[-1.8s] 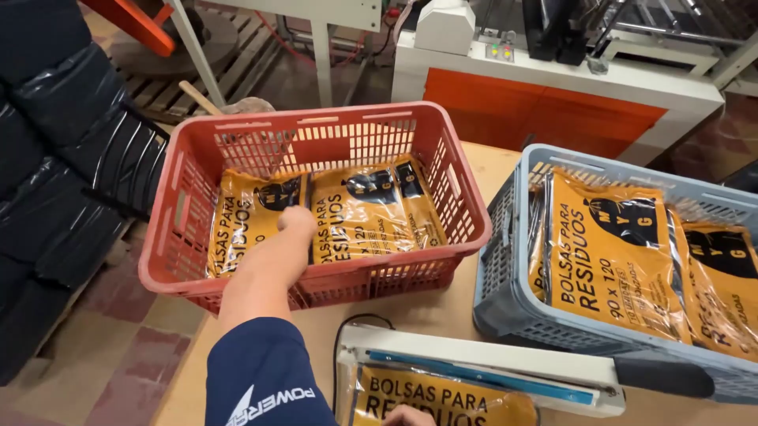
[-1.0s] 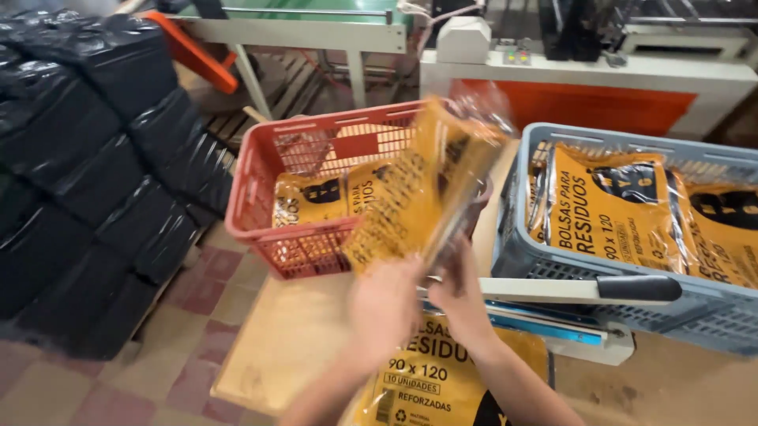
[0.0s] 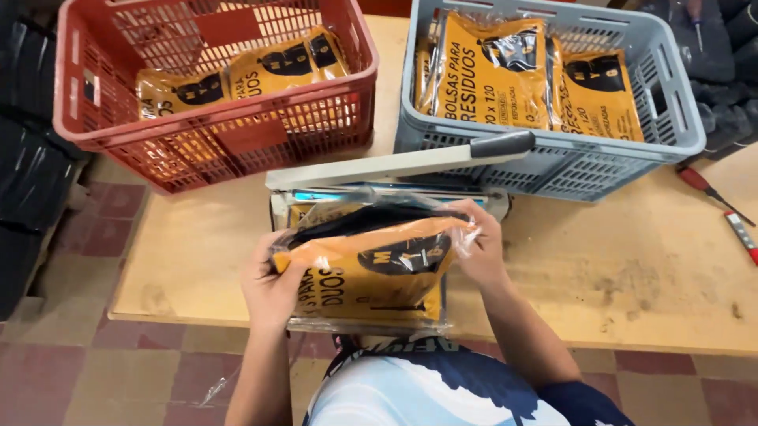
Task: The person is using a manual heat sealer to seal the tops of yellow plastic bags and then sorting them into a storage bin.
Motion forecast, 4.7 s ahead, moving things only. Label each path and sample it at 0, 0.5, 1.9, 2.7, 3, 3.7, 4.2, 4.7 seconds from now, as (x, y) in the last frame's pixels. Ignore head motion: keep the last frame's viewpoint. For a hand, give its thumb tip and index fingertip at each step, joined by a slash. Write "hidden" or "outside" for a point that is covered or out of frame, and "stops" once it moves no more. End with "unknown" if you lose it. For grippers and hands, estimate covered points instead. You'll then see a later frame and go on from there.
manual heat sealer lever arm: (400, 162) (400, 162) (400, 162) (399, 173) (387, 184) stops
yellow trash bag pack: (373, 260) (377, 309) (361, 282) (366, 282) (369, 284) (370, 288) (367, 289) (366, 282)
left hand: (309, 252)/(293, 235) (282, 285)/(298, 295) (306, 204)/(301, 203) (309, 200)/(300, 202) (308, 201)/(300, 205) (333, 223)/(311, 223) (333, 229)/(309, 226) (342, 229)/(316, 228)
right hand: (444, 222)/(443, 214) (489, 259)/(473, 256) (423, 188)/(429, 187) (378, 163)/(390, 169) (379, 170)/(382, 179) stops

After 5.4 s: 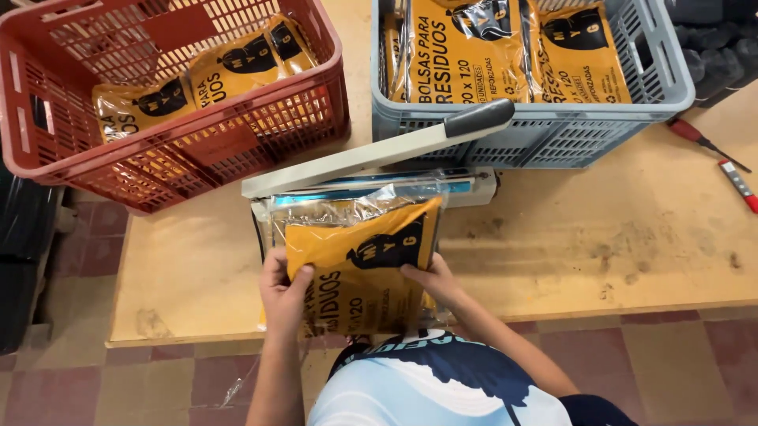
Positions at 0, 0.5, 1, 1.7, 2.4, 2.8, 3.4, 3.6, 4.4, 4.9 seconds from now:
yellow trash bag pack: (361, 263) (392, 252) (396, 235) (593, 54) stops
yellow trash bag pack: (237, 71) (237, 71) (237, 71) (237, 71) (237, 71) (258, 93) (209, 46) outside (346, 260) (371, 262)
left hand: (312, 261)/(306, 259) (306, 243)/(309, 232) (297, 243)/(284, 242) (241, 290)/(243, 288) (186, 93)/(176, 90) (224, 98)/(214, 107) (180, 24)/(175, 22) (110, 3)/(93, 10) (220, 230)/(225, 234) (292, 237)/(293, 228)
right hand: (402, 268)/(398, 257) (450, 247)/(452, 241) (492, 234)/(492, 225) outside (331, 240)/(325, 239) unknown

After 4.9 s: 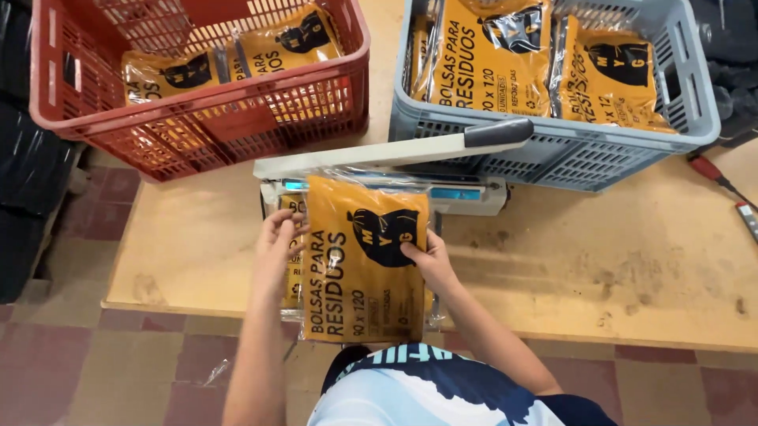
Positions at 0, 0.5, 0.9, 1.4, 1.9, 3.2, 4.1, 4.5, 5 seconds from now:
manual heat sealer lever arm: (394, 151) (394, 151) (394, 151) (394, 151) (394, 151) (382, 174) (384, 174) (384, 174) (388, 168)
yellow trash bag pack: (365, 258) (366, 275) (362, 274) (363, 271) (364, 258) stops
left hand: (290, 222)/(292, 214) (320, 216)/(314, 216) (307, 208)/(312, 209) (303, 214)/(306, 210) (304, 195)/(315, 189) (298, 190)/(287, 189) (326, 218)/(310, 221) stops
right hand: (398, 244)/(402, 233) (418, 190)/(420, 189) (419, 201)/(421, 201) (430, 202)/(426, 201) (430, 180)/(429, 177) (383, 160)/(386, 164) (384, 160)/(386, 164) (385, 160)/(386, 163) (381, 156)/(381, 154)

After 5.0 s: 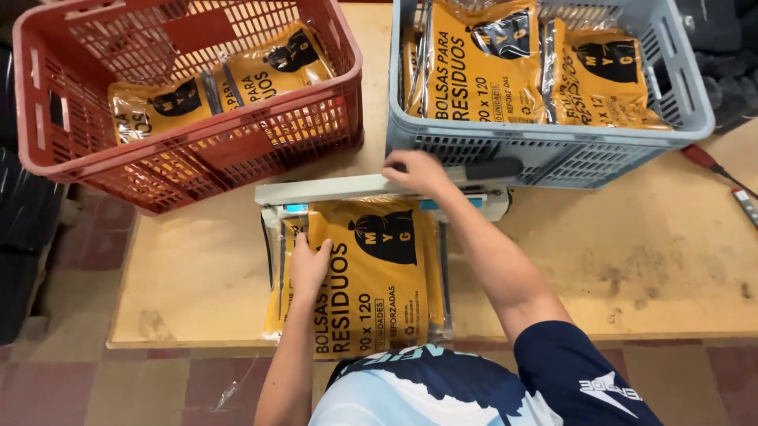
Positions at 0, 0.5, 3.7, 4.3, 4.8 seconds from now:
manual heat sealer lever arm: (388, 183) (395, 168) stops
yellow trash bag pack: (368, 278) (367, 274) (476, 52) stops
yellow trash bag pack: (278, 67) (278, 67) outside (329, 267) (364, 297)
left hand: (332, 240)/(315, 238) (328, 272)/(320, 261) (141, 8)/(143, 9) (258, 264)/(254, 246) (309, 243)/(312, 256)
right hand: (381, 172)/(381, 169) (418, 215)/(419, 193) (331, 193)/(323, 191) (387, 238)/(393, 214) (442, 189)/(430, 199)

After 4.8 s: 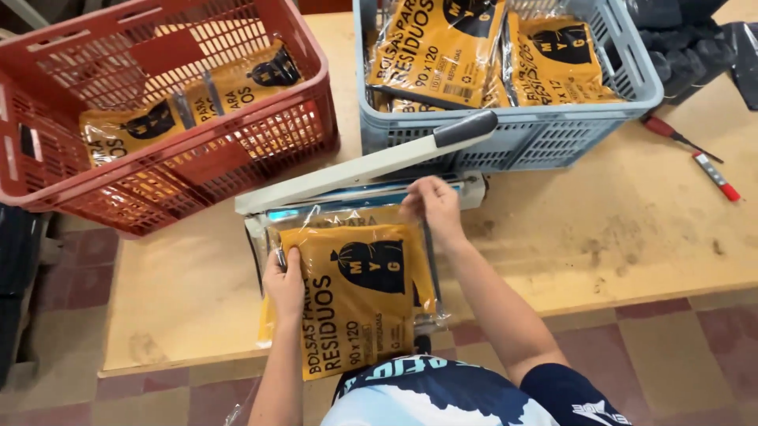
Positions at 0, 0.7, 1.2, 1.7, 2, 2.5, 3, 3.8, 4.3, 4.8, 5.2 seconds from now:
manual heat sealer lever arm: (367, 166) (367, 166) (367, 166) (367, 166) (367, 166) (361, 188) (362, 186) (362, 190) (370, 170) stops
yellow trash bag pack: (353, 296) (355, 290) (368, 282) (367, 279) (364, 283) (365, 289) (363, 291) (362, 292) (369, 280) stops
left hand: (294, 249)/(298, 262) (285, 230)/(287, 232) (291, 217)/(294, 214) (292, 217)/(291, 210) (290, 216)/(284, 219) (291, 221)/(281, 224) (324, 242)/(300, 247) (327, 246)/(301, 250) (328, 250)/(320, 252) (331, 285)/(321, 286) (335, 282)/(325, 284)
right hand: (417, 182)/(407, 193) (402, 201)/(401, 200) (410, 186)/(411, 183) (399, 187)/(400, 186) (357, 154)/(362, 156) (361, 171)/(371, 181) (360, 172)/(372, 181) (362, 175)/(374, 182) (359, 165)/(359, 164) (372, 223)/(369, 216) (385, 206)/(387, 204)

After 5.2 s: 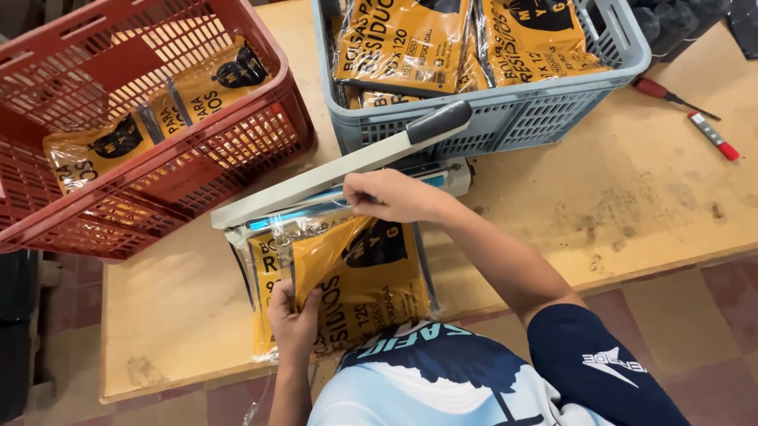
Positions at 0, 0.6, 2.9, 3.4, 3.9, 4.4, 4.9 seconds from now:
yellow trash bag pack: (359, 282) (385, 256) (535, 30) stops
yellow trash bag pack: (219, 85) (219, 85) (223, 100) (221, 96) outside (238, 263) (296, 325)
left hand: (317, 289)/(307, 292) (344, 294)/(329, 277) (203, 112)/(191, 120) (210, 110)/(203, 113) outside (192, 285)/(192, 264) (216, 306)/(221, 306)
right hand: (358, 208)/(359, 207) (469, 217)/(466, 183) unknown

